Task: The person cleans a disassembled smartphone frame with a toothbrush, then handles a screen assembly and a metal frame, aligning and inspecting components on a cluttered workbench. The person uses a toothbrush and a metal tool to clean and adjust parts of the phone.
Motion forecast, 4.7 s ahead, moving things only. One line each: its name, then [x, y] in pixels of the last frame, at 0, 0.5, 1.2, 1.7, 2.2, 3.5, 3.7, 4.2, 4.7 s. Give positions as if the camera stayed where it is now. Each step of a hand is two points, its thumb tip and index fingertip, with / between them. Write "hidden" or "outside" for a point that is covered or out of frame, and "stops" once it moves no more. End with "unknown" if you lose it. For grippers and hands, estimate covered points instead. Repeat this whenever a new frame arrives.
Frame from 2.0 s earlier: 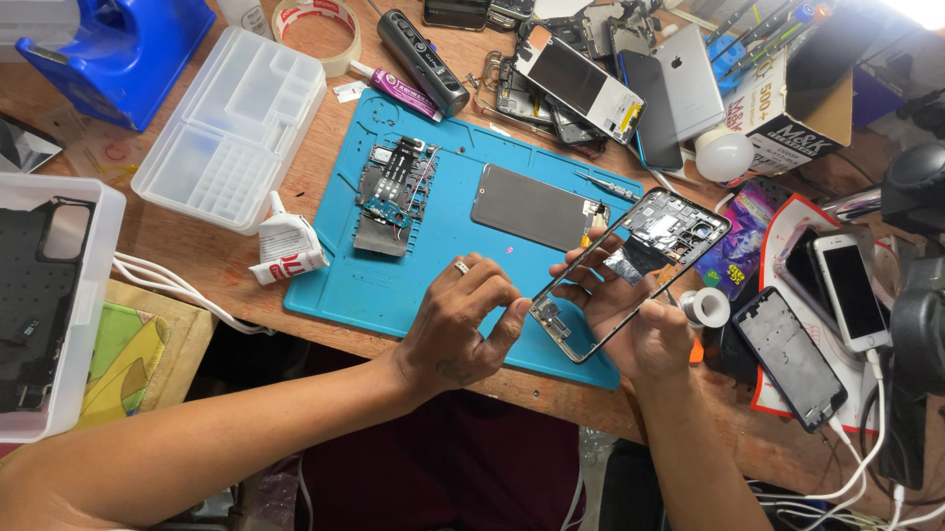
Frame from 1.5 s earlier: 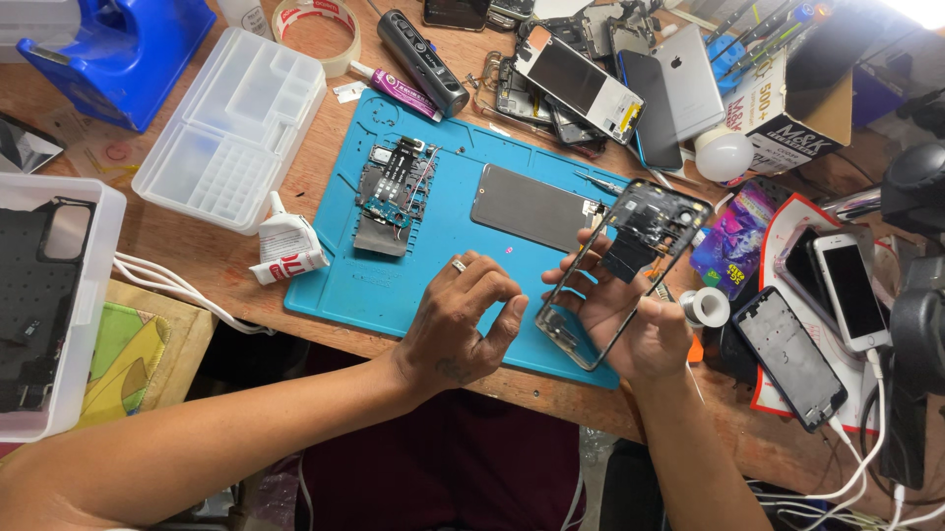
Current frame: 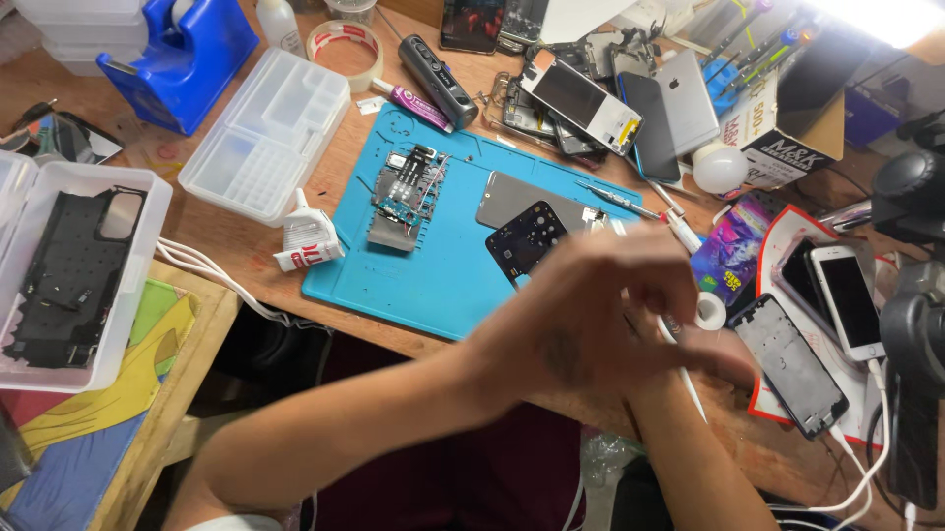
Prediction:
hollow black phone frame: [554, 270] [564, 276] [559, 301] [531, 273] [529, 266] [408, 241] [459, 273] [456, 282] [456, 282]
silver and black screen assembly: [580, 100] [580, 100] [580, 100] [580, 100] [580, 100] [580, 100] [580, 100] [580, 100] [567, 82]
left hand: [734, 382]/[667, 331] outside/[683, 525] [472, 269]/[479, 261] [446, 259]/[444, 249] [447, 249]/[448, 243] [375, 297]/[380, 286] [371, 299]/[376, 288] [374, 298]/[378, 289] [379, 298]/[379, 286]
right hand: [621, 262]/[542, 264] [614, 271]/[528, 272] [615, 271]/[525, 287] [560, 331]/[562, 240] [539, 329]/[556, 237] [424, 306]/[452, 215] [470, 328]/[491, 235] [489, 318]/[517, 217] [571, 126]/[607, 37]

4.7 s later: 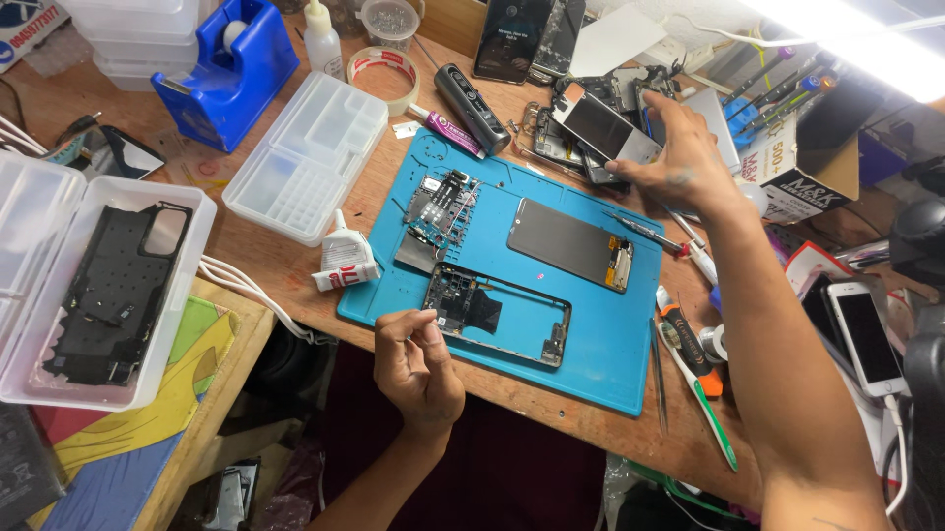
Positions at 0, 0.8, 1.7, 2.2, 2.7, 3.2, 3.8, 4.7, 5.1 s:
silver and black screen assembly: [610, 131] [608, 125] [537, 285] [513, 338] [495, 352] stops
left hand: [431, 326]/[432, 315] [433, 324]/[433, 313] [549, 358]/[504, 259] [530, 392]/[503, 306] [511, 398]/[495, 310] stops
right hand: [612, 172]/[650, 93] [606, 169]/[643, 77] [566, 359]/[580, 211] [553, 426]/[558, 275] [638, 220]/[636, 200] [581, 279]/[596, 215] [580, 281]/[597, 215] [580, 282]/[599, 225] [579, 283]/[605, 224]

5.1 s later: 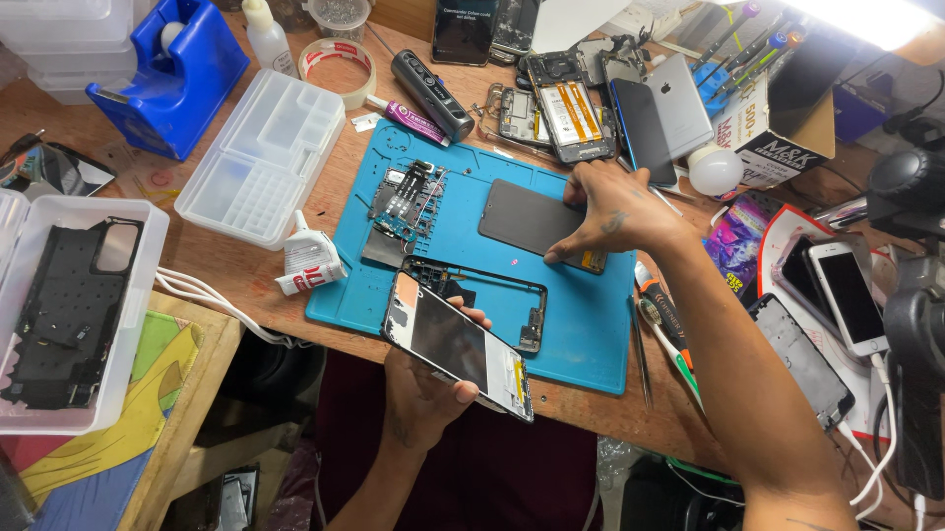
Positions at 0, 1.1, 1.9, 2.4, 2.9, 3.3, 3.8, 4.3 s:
silver and black screen assembly: [458, 345] [454, 244] [480, 232] [493, 238] [506, 241] [511, 262] [541, 285] [556, 297]
thin dark display panel: [543, 226] [621, 203] [670, 197] [665, 216] [616, 223] [668, 195] [680, 190] [673, 186]
left hand: [473, 389]/[457, 303] [464, 278]/[460, 209] [478, 263]/[490, 196] [503, 288]/[501, 206] [521, 294]/[504, 204] [517, 309]/[530, 233] [542, 326]/[554, 258] [551, 340]/[563, 270]
right hand: [552, 265]/[576, 204] [641, 204]/[607, 195] [697, 228]/[615, 200] [628, 293]/[617, 206] [565, 320]/[604, 212] [613, 273]/[640, 202] [617, 247]/[663, 188] [601, 244]/[675, 182]

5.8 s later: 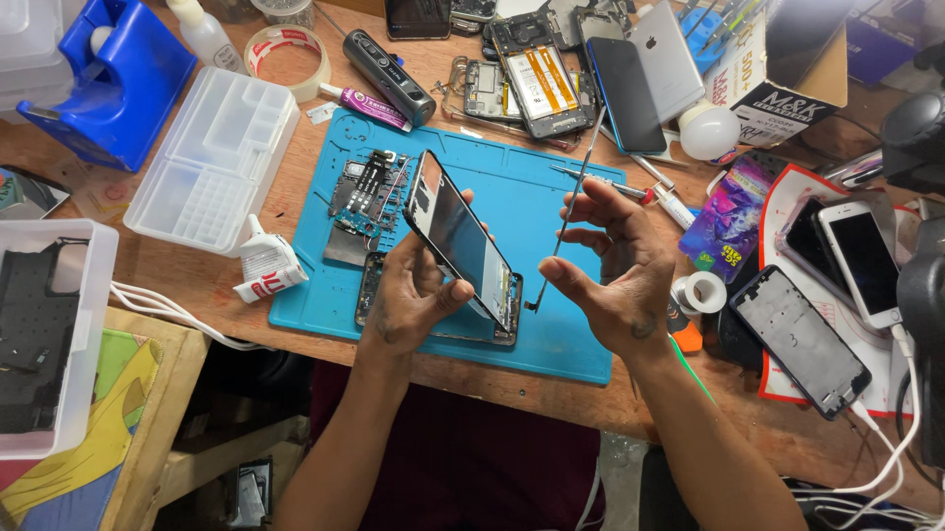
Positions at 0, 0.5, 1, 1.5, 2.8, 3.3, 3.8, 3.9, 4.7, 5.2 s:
thin dark display panel: [570, 205] [571, 206] [539, 215] [520, 226] [492, 237] [486, 239] [481, 244] [479, 244] [467, 253] [468, 253]
left hand: [470, 295]/[462, 204] [470, 292]/[468, 209] [473, 299]/[472, 213] [473, 296]/[472, 216] [476, 303]/[481, 232] [479, 305]/[485, 239] [481, 309]/[477, 213] [481, 311]/[479, 216] [483, 322]/[479, 223] [484, 319]/[475, 219]
right hand: [544, 268]/[586, 184] [545, 265]/[589, 185] [522, 292]/[572, 193] [506, 304]/[557, 197] [490, 315]/[537, 197] [490, 317]/[532, 197] [491, 323]/[523, 202] [492, 324]/[521, 204] [492, 331]/[515, 211] [492, 331]/[515, 212]

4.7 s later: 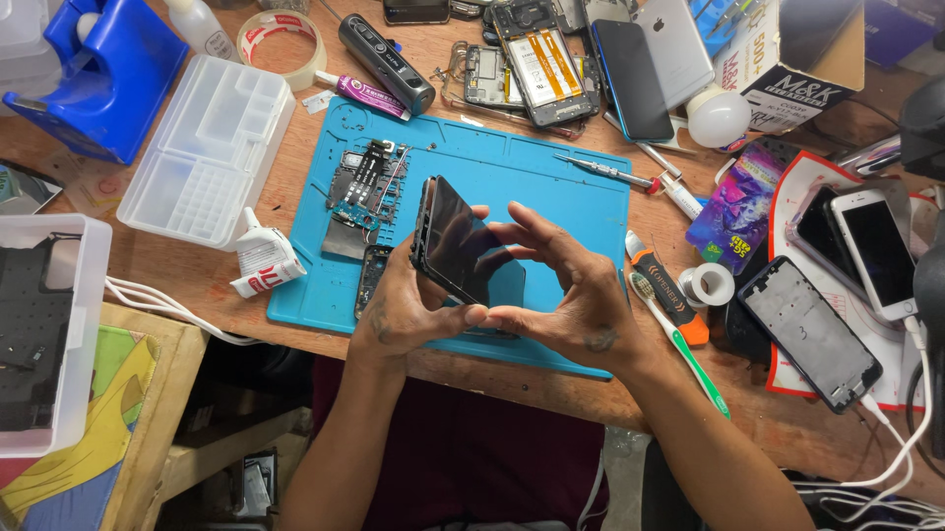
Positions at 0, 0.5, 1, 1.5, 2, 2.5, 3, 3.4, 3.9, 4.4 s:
silver and black screen assembly: [447, 245] [450, 244] [450, 250] [430, 253] [424, 253] [429, 262] [446, 264] [489, 206] [512, 197] [510, 202]
thin dark display panel: [464, 246] [464, 246] [457, 247] [433, 250] [427, 250] [430, 261] [448, 263] [489, 205] [511, 195] [510, 202]
left hand: [480, 317]/[476, 215] [481, 314]/[472, 211] [476, 306]/[465, 213] [438, 298]/[443, 200] [433, 295]/[447, 202] [432, 309]/[453, 205] [441, 325]/[453, 215] [442, 249]/[438, 184] [433, 137]/[455, 155] [429, 160]/[449, 172]
right hand: [489, 325]/[513, 203] [490, 325]/[513, 203] [497, 310]/[517, 203] [516, 274]/[495, 260] [513, 289]/[491, 277] [512, 301]/[498, 290] [513, 305]/[505, 292] [546, 260]/[544, 240] [569, 243]/[570, 224] [571, 242]/[570, 223]

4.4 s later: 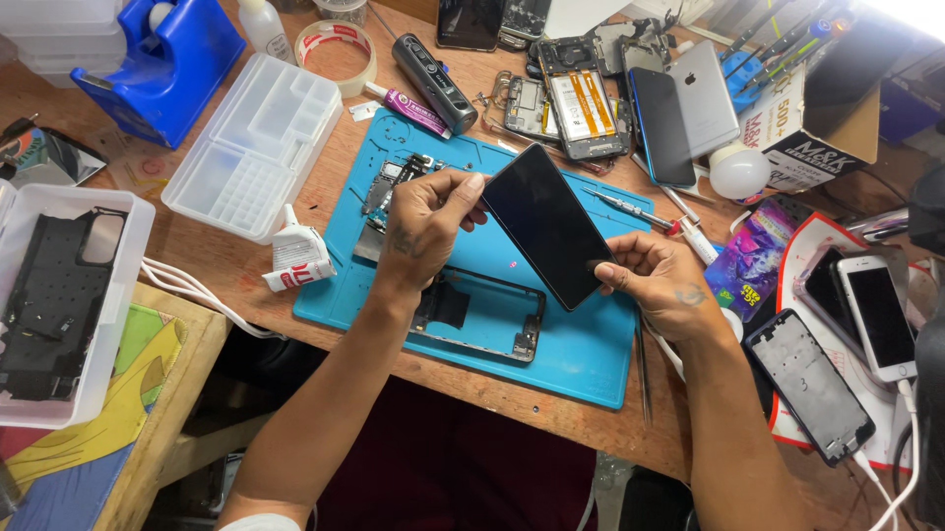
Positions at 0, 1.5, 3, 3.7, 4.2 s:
silver and black screen assembly: [546, 226] [558, 239] [551, 271] [553, 270] [567, 272]
thin dark display panel: [546, 226] [558, 239] [551, 271] [553, 270] [567, 272]
left hand: [476, 177]/[492, 191] [489, 204]/[498, 190] [530, 228]/[527, 227] [531, 228]/[530, 223] [558, 250]/[554, 240]
right hand: [599, 271]/[599, 252] [614, 277]/[619, 254] [618, 280]/[612, 265] [621, 275]/[615, 261] [619, 273]/[618, 258]

